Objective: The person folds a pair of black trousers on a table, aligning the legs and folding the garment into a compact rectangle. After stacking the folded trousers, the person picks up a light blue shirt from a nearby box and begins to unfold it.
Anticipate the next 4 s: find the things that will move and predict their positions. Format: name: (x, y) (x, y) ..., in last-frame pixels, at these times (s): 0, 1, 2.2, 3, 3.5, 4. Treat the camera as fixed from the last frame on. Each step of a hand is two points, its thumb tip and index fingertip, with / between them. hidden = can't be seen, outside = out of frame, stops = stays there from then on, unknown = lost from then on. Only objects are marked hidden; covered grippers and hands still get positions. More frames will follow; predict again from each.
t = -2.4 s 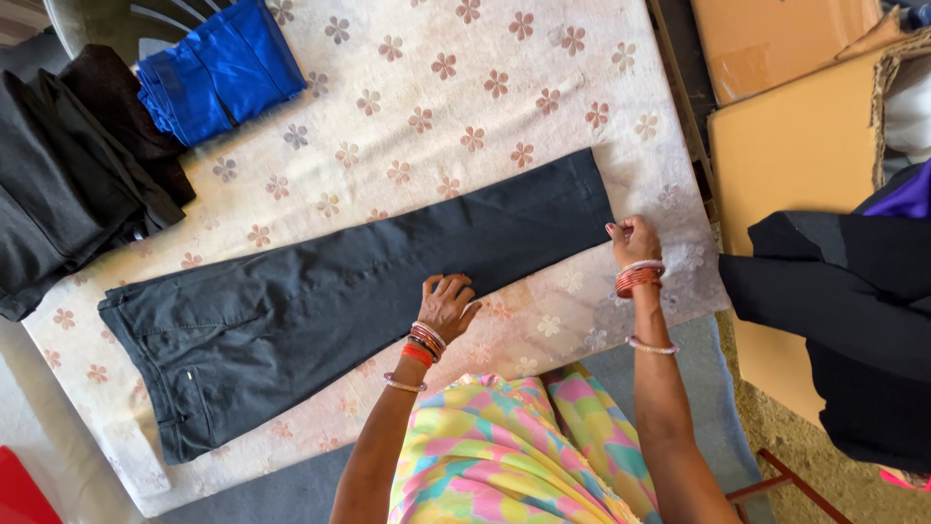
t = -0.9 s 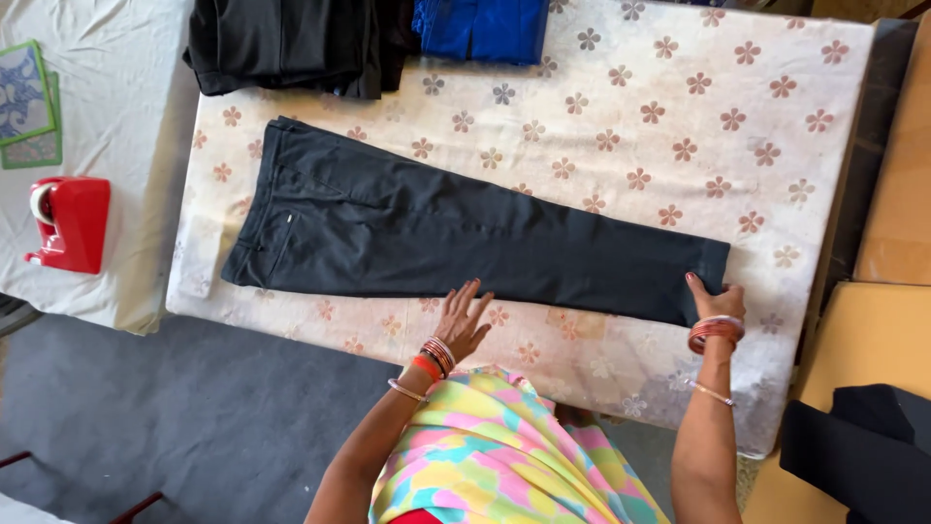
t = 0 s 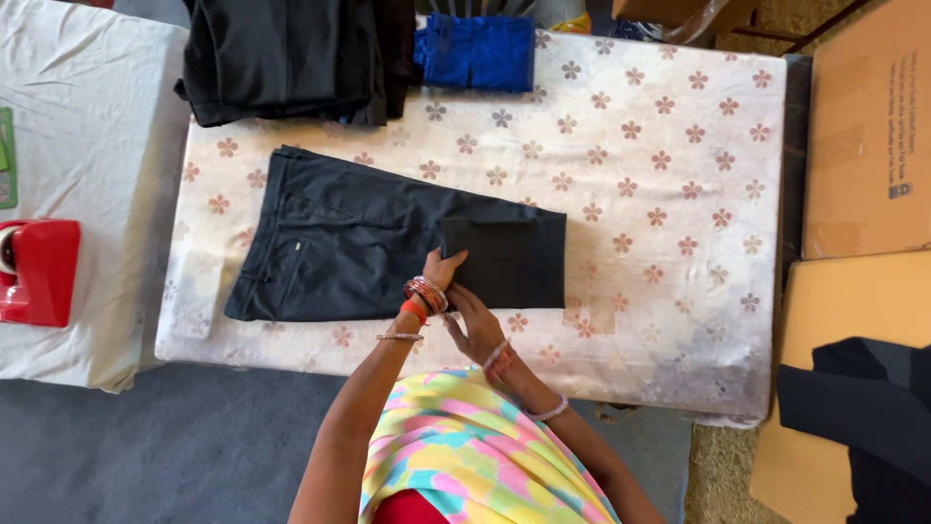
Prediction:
black trousers: (400, 245) (510, 246) (467, 251) (468, 235) (476, 233) (485, 239)
left hand: (468, 249)/(466, 248) (734, 289)/(726, 285) (417, 246)/(409, 232) (495, 249)/(485, 217) (425, 213)/(413, 186) (432, 213)/(422, 186)
right hand: (448, 316)/(452, 291) (548, 275)/(563, 246) (555, 305)/(565, 300) (513, 260)/(520, 226) (576, 223)/(606, 198) (586, 230)/(619, 211)

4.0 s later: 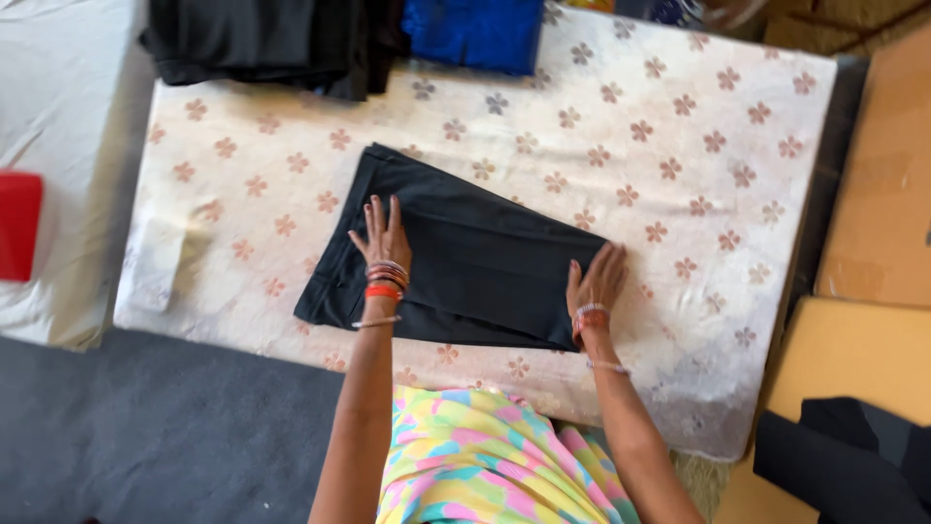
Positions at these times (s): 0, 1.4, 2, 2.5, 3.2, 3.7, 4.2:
black trousers: (458, 262) (424, 258) (399, 234) (374, 231) (388, 231) (389, 242) (397, 240)
left hand: (402, 229)/(393, 197) (455, 262)/(459, 241) (423, 308)/(449, 306) (378, 297)/(381, 292) (372, 189)/(369, 157) (369, 192)/(367, 161) (377, 284)/(374, 247)
right hand: (573, 261)/(613, 243) (499, 288)/(506, 290) (334, 247)/(348, 248) (371, 242)/(375, 229) (442, 199)/(468, 171) (440, 209)/(467, 180) (410, 343)/(416, 306)

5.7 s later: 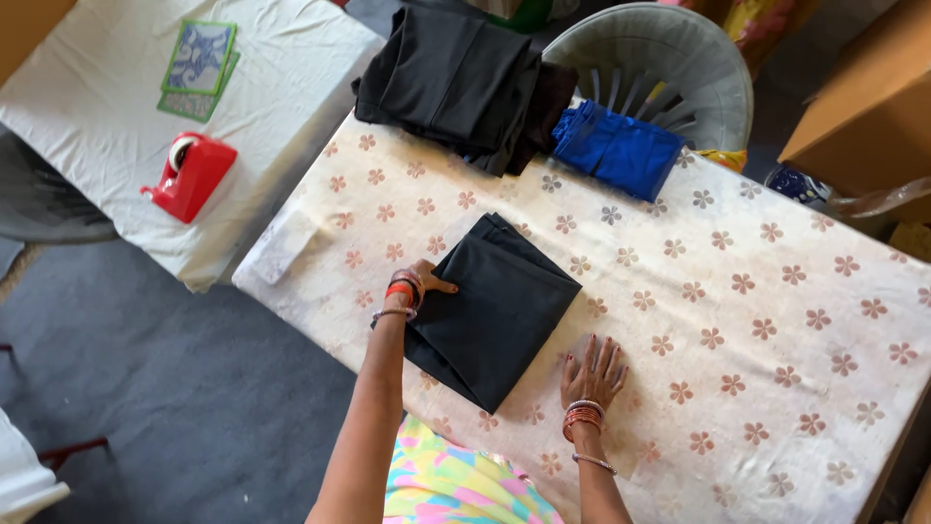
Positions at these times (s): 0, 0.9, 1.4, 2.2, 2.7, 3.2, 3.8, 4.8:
black trousers: (487, 310) (479, 182) (439, 86) (433, 89) (443, 91) (437, 80) stops
left hand: (455, 291)/(437, 282) (490, 164)/(493, 166) (427, 117)/(426, 125) (419, 129)/(407, 125) (447, 135)/(425, 147) (433, 150)/(410, 144) (508, 134)/(485, 95) (476, 385)/(490, 349)
right hand: (571, 356)/(594, 332) (564, 364)/(589, 342) (556, 371)/(580, 349) (558, 371)/(580, 349) (558, 371)/(581, 349) (556, 366)/(580, 344) (561, 367)/(584, 346) (510, 396)/(536, 371)

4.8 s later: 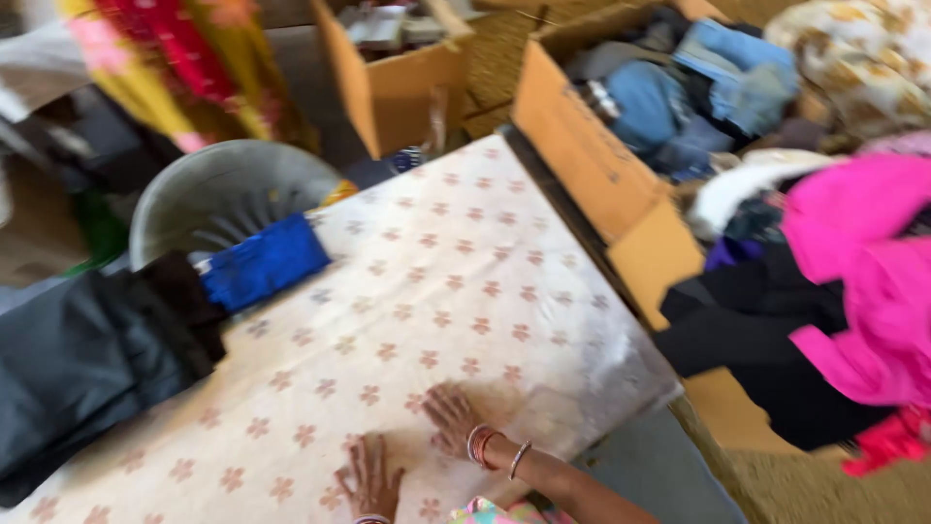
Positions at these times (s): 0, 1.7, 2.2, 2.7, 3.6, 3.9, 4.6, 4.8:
light blue garment: (739, 73) (739, 73) (718, 55) (714, 85) (464, 345) (483, 348) (482, 368) (420, 351)
right hand: (433, 437)/(427, 401) (682, 132)/(697, 110) (717, 102)/(735, 103) (683, 110)/(699, 111) (488, 363)/(484, 355) (445, 346)/(464, 299) (483, 334)/(465, 310) (439, 334)/(417, 316)

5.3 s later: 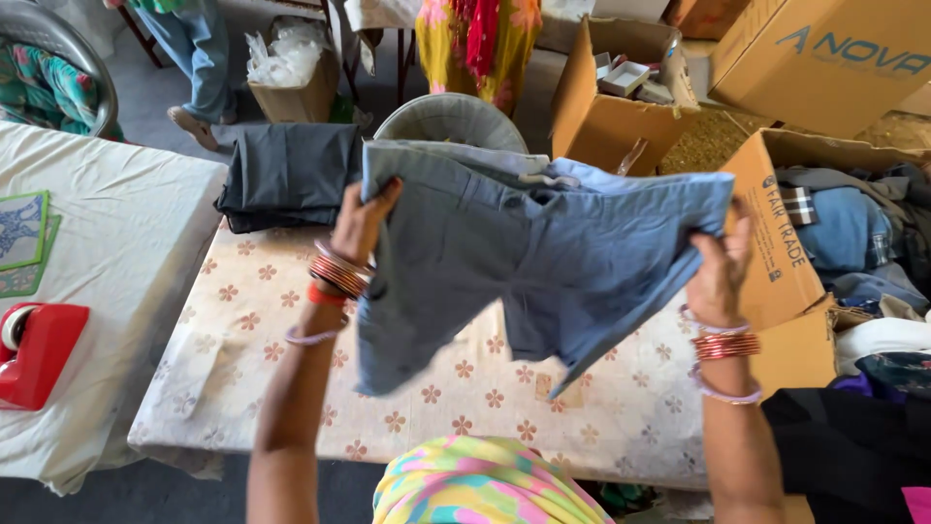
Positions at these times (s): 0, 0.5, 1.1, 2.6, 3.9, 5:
light blue garment: (531, 255) (526, 230) (452, 254) (525, 301) (545, 288) (525, 312)
left hand: (393, 187)/(397, 189) (397, 125)/(397, 111) (473, 162)/(501, 100) (512, 379)/(515, 323) (430, 225)/(457, 219) (451, 303)/(522, 297)
right hand: (696, 237)/(725, 192) (718, 234)/(725, 203) (575, 294)/(571, 255) (595, 236)/(565, 229) (660, 254)/(644, 237) (664, 300)/(619, 277)

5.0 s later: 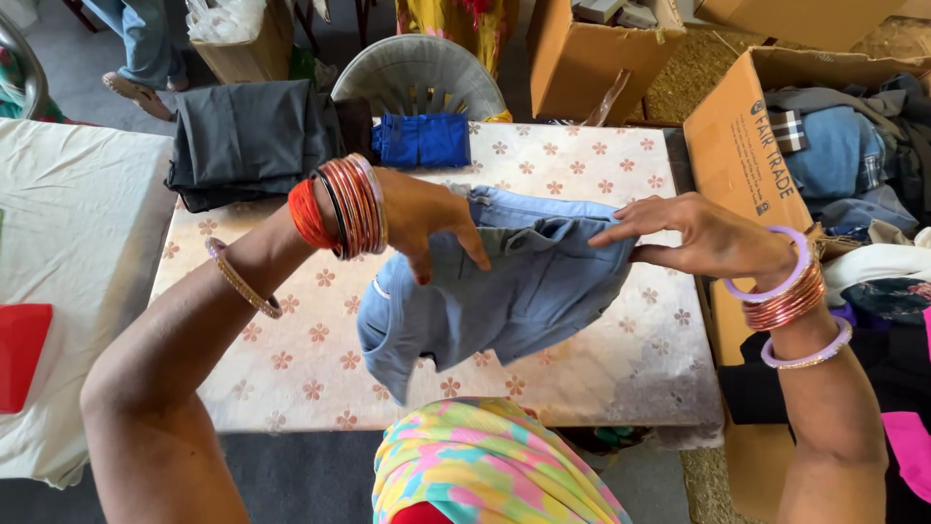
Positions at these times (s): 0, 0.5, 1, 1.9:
light blue garment: (502, 284) (537, 242) (539, 253) (551, 221)
left hand: (423, 284)/(497, 270) (466, 254)/(505, 268) (548, 215)/(579, 203) (511, 161)/(553, 151)
right hand: (644, 260)/(595, 240) (635, 199)/(617, 213) (611, 173)/(609, 175) (596, 282)/(614, 267)

